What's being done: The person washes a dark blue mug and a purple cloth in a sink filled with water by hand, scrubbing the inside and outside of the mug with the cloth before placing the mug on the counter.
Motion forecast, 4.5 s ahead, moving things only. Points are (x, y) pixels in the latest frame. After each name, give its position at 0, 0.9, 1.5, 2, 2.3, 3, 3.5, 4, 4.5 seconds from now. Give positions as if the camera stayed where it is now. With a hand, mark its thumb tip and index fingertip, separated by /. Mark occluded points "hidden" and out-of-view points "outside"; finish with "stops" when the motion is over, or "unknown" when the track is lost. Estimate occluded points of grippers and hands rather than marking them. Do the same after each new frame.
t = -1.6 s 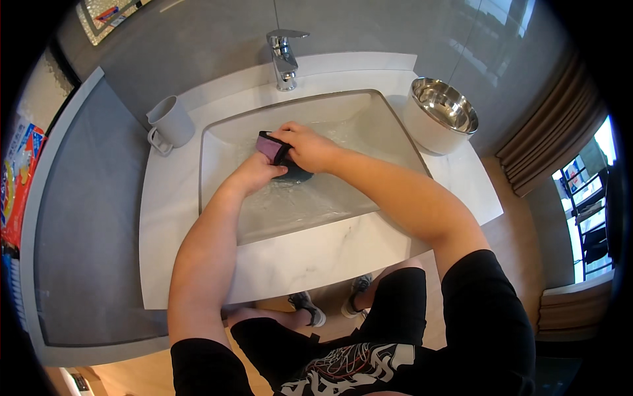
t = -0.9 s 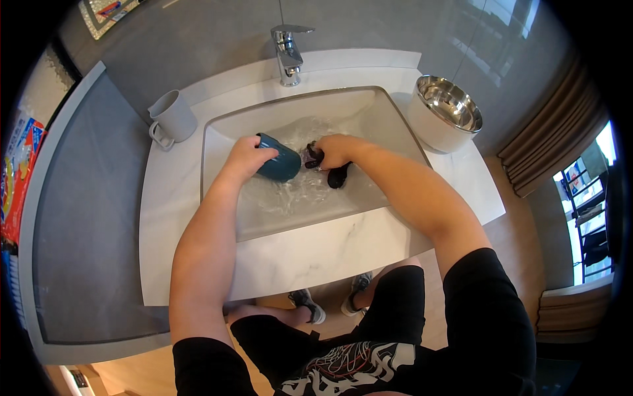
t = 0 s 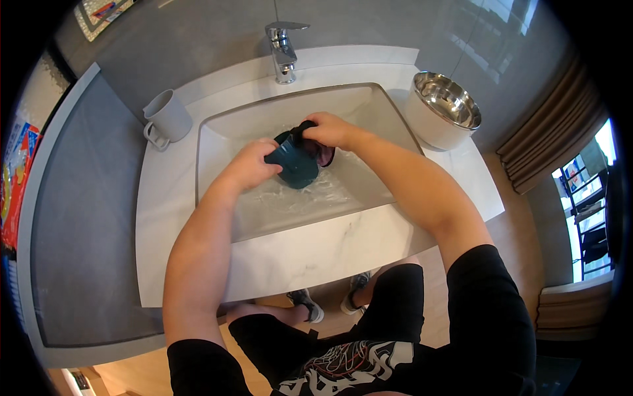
dark blue mug: (295, 162) (264, 122) (259, 123) (275, 139) (271, 131) (268, 141) (263, 141) (256, 112) (265, 143)
purple and black cloth: (315, 146) (300, 125) (302, 118) (288, 109) (289, 107) (290, 134) (301, 92) (265, 155) (307, 150)
left hand: (280, 169)/(280, 158) (283, 138)/(252, 104) (267, 131)/(253, 108) (278, 161)/(266, 120) (275, 154)/(260, 116) (274, 164)/(262, 124) (270, 134)/(266, 132) (249, 115)/(268, 120) (258, 117)/(269, 135)
right hand: (303, 135)/(298, 133) (298, 99)/(294, 94) (292, 94)/(283, 91) (296, 112)/(291, 83) (292, 107)/(285, 99) (303, 144)/(278, 124) (302, 92)/(299, 86) (287, 162)/(265, 161) (317, 151)/(312, 144)

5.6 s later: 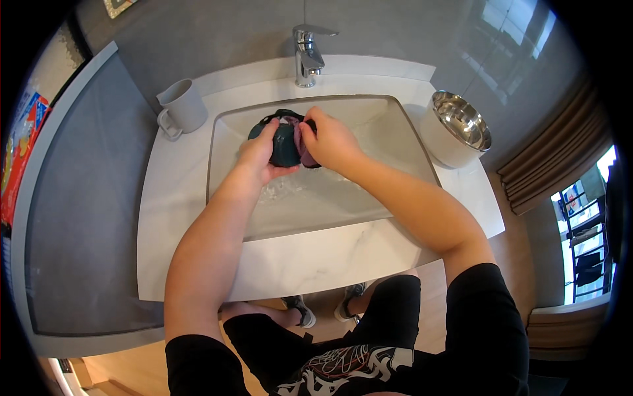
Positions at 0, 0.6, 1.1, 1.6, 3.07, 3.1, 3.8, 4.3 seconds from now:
dark blue mug: (280, 142) (262, 121) (267, 127) (290, 135) (299, 125) (298, 126) (290, 136) (289, 127)
purple and black cloth: (306, 144) (285, 134) (314, 155) (330, 150) hidden hidden hidden hidden
left hand: (277, 121)/(285, 134) (259, 108)/(280, 119) (265, 108)/(264, 118) (294, 161)/(280, 121) (286, 113)/(281, 98) (277, 101)/(276, 100) (269, 106)/(280, 108) (250, 105)/(270, 98)
right hand: (302, 128)/(309, 126) (291, 138)/(296, 128) (310, 155)/(309, 141) (319, 144)/(322, 143) (305, 138)/(290, 124) (303, 145)/(288, 129) (303, 151)/(290, 141) (299, 133)/(285, 119)

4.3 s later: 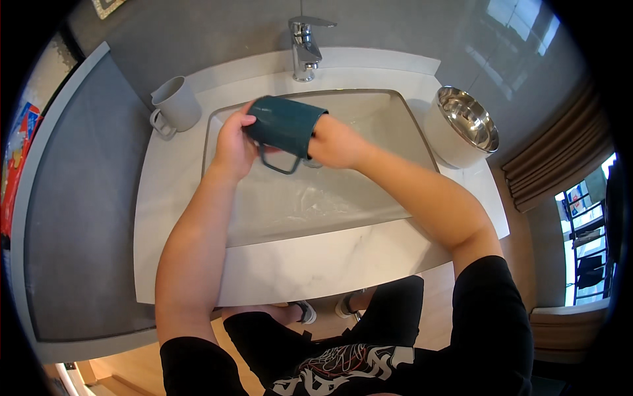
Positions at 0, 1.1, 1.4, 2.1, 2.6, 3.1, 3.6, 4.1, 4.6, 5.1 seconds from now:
dark blue mug: (285, 125) (259, 128) (260, 135) (264, 142) (257, 135) (258, 135) (263, 142) (257, 148) (277, 144) (301, 161)
purple and black cloth: hidden (304, 103) (310, 126) (318, 172) (318, 143) (295, 127) (298, 153) (289, 143) (306, 161) (329, 167)
left hand: (244, 103)/(265, 95) (232, 109)/(250, 112) (234, 112)/(243, 118) (243, 111)/(247, 118) (232, 112)/(242, 120) (243, 113)/(258, 121) (255, 119)/(268, 129) (256, 117)/(269, 128) (260, 119)/(272, 132) (286, 124)/(288, 133)
right hand: (295, 131)/(281, 116) (303, 100)/(306, 86) (309, 116)/(315, 98) (319, 184)/(331, 183) (317, 92)/(311, 104) (320, 114)/(296, 100) (292, 138)/(287, 110) (301, 119)/(301, 110) (305, 156)/(302, 155) (321, 181)/(316, 181)

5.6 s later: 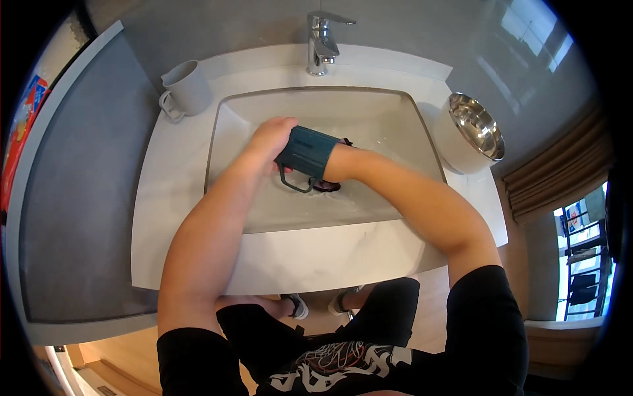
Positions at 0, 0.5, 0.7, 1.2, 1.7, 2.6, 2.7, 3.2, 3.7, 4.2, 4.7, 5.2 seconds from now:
dark blue mug: (308, 151) (306, 158) (300, 157) (293, 154) (302, 155) (300, 138) (299, 133) (279, 128) (276, 134) (283, 129) (272, 116) (259, 111)
purple and black cloth: (327, 182) (341, 146) (337, 149) (320, 149) (335, 144) (332, 163) (338, 155) (336, 147) (323, 150) (326, 128) (345, 138) (346, 125)
left hand: (297, 120)/(298, 128) (291, 129)/(295, 143) (284, 130)/(283, 143) (284, 131)/(290, 144) (289, 125)/(291, 138) (295, 116)/(295, 128) (292, 111)/(286, 122) (276, 113)/(253, 109) (265, 108)/(271, 121) (268, 105)/(278, 119) (251, 93)/(259, 102) (224, 95)/(249, 92)
right hand: (314, 164)/(287, 167) (329, 179)/(314, 175) (332, 185)/(324, 179) (322, 183)/(323, 168) (312, 183)/(304, 171) (310, 127)/(306, 128) (325, 120)/(323, 120) (336, 159)/(337, 154) (304, 157)/(307, 154) (321, 152)/(307, 132) (312, 122)/(303, 126) (326, 117)/(319, 93)

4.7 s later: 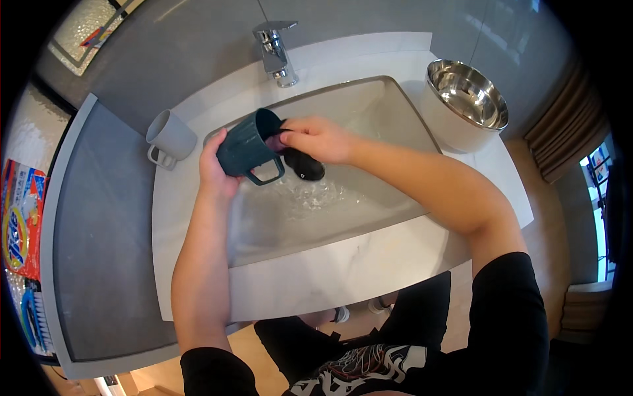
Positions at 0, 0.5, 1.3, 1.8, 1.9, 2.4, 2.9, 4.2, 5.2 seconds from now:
dark blue mug: (249, 144) (236, 143) (272, 169) (285, 168) (287, 169) (299, 145) (279, 155) (277, 137) (265, 131)
purple and black cloth: (300, 158) (305, 141) (316, 161) (326, 178) (307, 179) stops
left hand: (221, 129)/(234, 134) (197, 139)/(221, 128) (263, 147)/(256, 157) (271, 145)/(261, 159) (279, 148)/(264, 158) (292, 165)/(263, 156) (299, 179)/(281, 133) (282, 170)/(267, 153) (288, 173)/(259, 156)
right hand: (282, 141)/(279, 147) (299, 131)/(288, 107) (330, 159)/(326, 144) (307, 169)/(312, 154) (298, 167)/(312, 163) (305, 131)/(313, 135) (285, 154)/(287, 147) (296, 144)/(302, 141) (303, 150)/(302, 147)

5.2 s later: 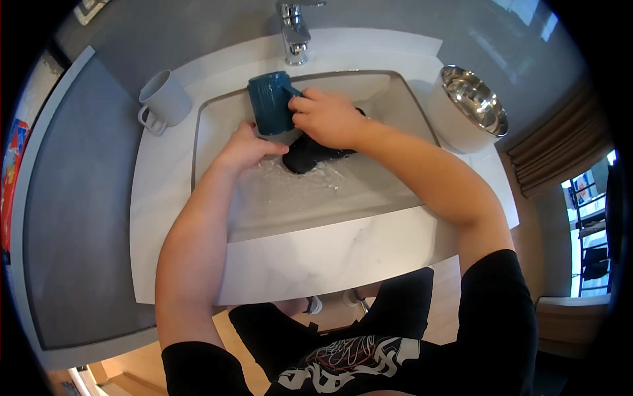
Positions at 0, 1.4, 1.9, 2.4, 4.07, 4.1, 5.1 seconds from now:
dark blue mug: (271, 103) (504, 161) (511, 168) stops
purple and black cloth: (315, 151) (315, 151) (315, 151) (308, 149) (310, 136) (306, 136) (332, 153)
light gray mug: (166, 99) (166, 99) (166, 99) (170, 94) (290, 155) (290, 154) (284, 151)
left hand: (286, 150)/(256, 130) (287, 154)/(272, 137) (239, 105)/(211, 96) (184, 107)/(142, 111) (282, 130)/(278, 145) (282, 129)/(279, 145) (285, 139)/(280, 141)
right hand: (307, 128)/(307, 125) (529, 178)/(518, 192) (446, 190)/(465, 170) (311, 157)/(327, 142) (312, 139)/(308, 126) (305, 138)/(299, 122) (340, 154)/(342, 145)

